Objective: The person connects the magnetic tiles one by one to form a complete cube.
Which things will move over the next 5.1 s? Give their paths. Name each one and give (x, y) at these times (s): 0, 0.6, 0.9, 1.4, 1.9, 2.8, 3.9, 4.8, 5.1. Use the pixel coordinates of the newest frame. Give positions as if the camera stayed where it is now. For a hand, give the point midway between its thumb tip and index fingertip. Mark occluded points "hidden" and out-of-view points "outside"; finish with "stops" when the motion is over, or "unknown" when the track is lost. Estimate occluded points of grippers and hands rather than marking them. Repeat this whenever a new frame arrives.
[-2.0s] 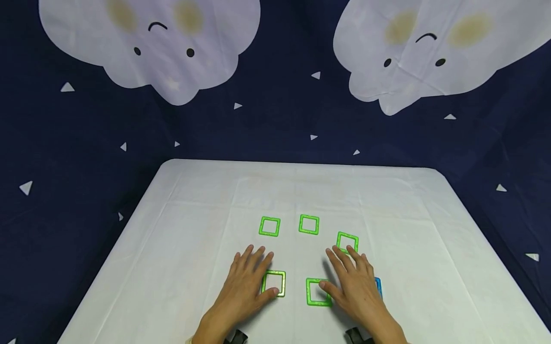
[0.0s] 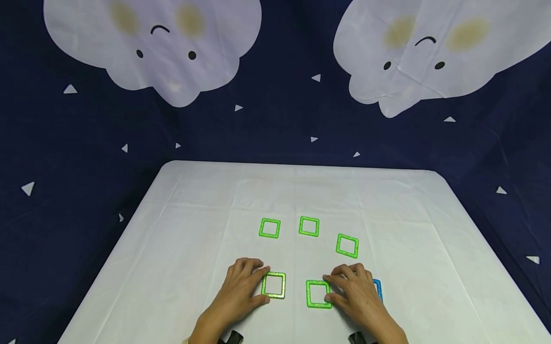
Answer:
green square magnetic tile: (274, 285) (275, 285) (279, 285) (284, 286) (291, 286) (298, 289) stops
green square magnetic tile: (319, 293) (319, 293) (320, 293) (322, 292) (323, 285) (311, 269) (300, 270) stops
left hand: (271, 285) (271, 285) (274, 286) (280, 286) (286, 287) (293, 289) (288, 288) (289, 286) (291, 278)
right hand: (325, 288) (327, 289) (327, 288) (329, 283) (332, 282) (321, 271) (309, 269) stops

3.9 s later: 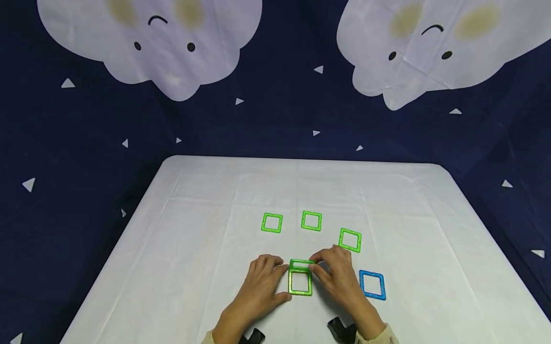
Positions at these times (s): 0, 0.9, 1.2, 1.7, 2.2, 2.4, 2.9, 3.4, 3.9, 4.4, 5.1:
green square magnetic tile: (302, 266) (302, 267) (301, 269) (302, 268) (301, 267) (300, 267) (295, 267) (291, 267) stops
left hand: (291, 283) (292, 281) (293, 273) (297, 265) (296, 265) (294, 265) (289, 267) (285, 269) (284, 273) (283, 275) (286, 271)
right hand: (311, 265) (311, 266) (310, 267) (310, 265) (311, 264) (312, 263) (334, 252) (356, 239) (360, 237) stops

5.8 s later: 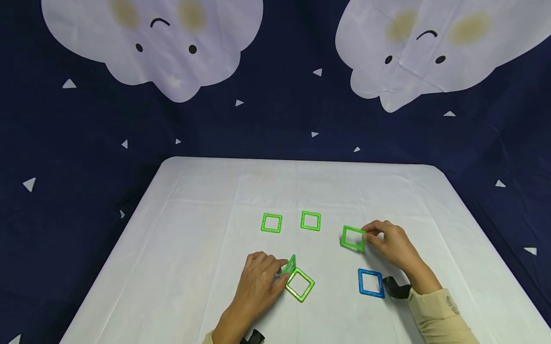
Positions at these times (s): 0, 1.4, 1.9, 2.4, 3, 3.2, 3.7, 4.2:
green square magnetic tile: (353, 239) (324, 261) (315, 265) (310, 269) stops
right hand: (365, 235) (335, 267) (326, 269) (321, 273) stops

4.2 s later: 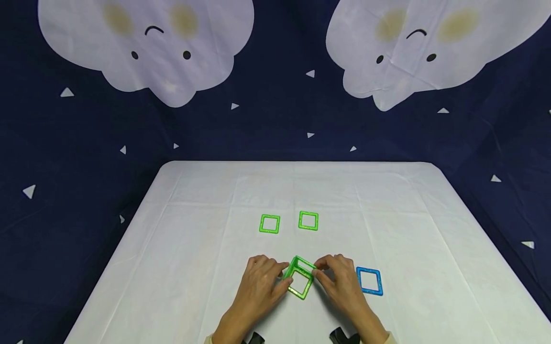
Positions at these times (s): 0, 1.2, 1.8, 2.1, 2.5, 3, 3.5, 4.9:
green square magnetic tile: (291, 269) (292, 274) (293, 276) (292, 278) (292, 282) (292, 287) stops
green square magnetic tile: (306, 267) (303, 263) (302, 263) (301, 263) (297, 264) (293, 266) stops
left hand: (291, 273) (294, 257) (296, 260) (294, 262) (292, 267) (290, 270) stops
right hand: (315, 271) (313, 261) (312, 260) (311, 257) (319, 235) (318, 220) stops

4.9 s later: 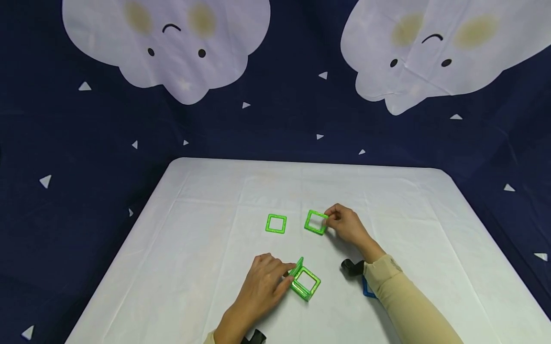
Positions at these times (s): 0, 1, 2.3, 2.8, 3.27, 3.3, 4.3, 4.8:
green square magnetic tile: (317, 223) (322, 246) (314, 267) (315, 266) (313, 264) (313, 264) (308, 261) (306, 260)
right hand: (325, 219) (332, 251) (322, 271) (321, 270) (320, 267) (320, 266) (316, 260) (321, 257)

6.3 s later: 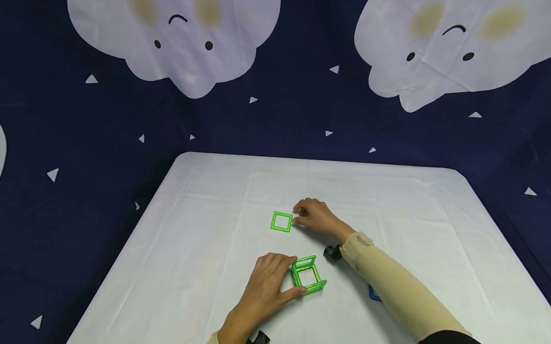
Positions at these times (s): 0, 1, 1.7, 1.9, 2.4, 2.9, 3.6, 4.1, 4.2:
green square magnetic tile: (282, 222) (282, 221) (290, 217) (296, 216) (316, 221) (331, 241) (332, 262) (326, 266) (326, 267)
right hand: (294, 217) (290, 220) (298, 213) (306, 214) (327, 222) (341, 245) (340, 266) (335, 269) (334, 269)

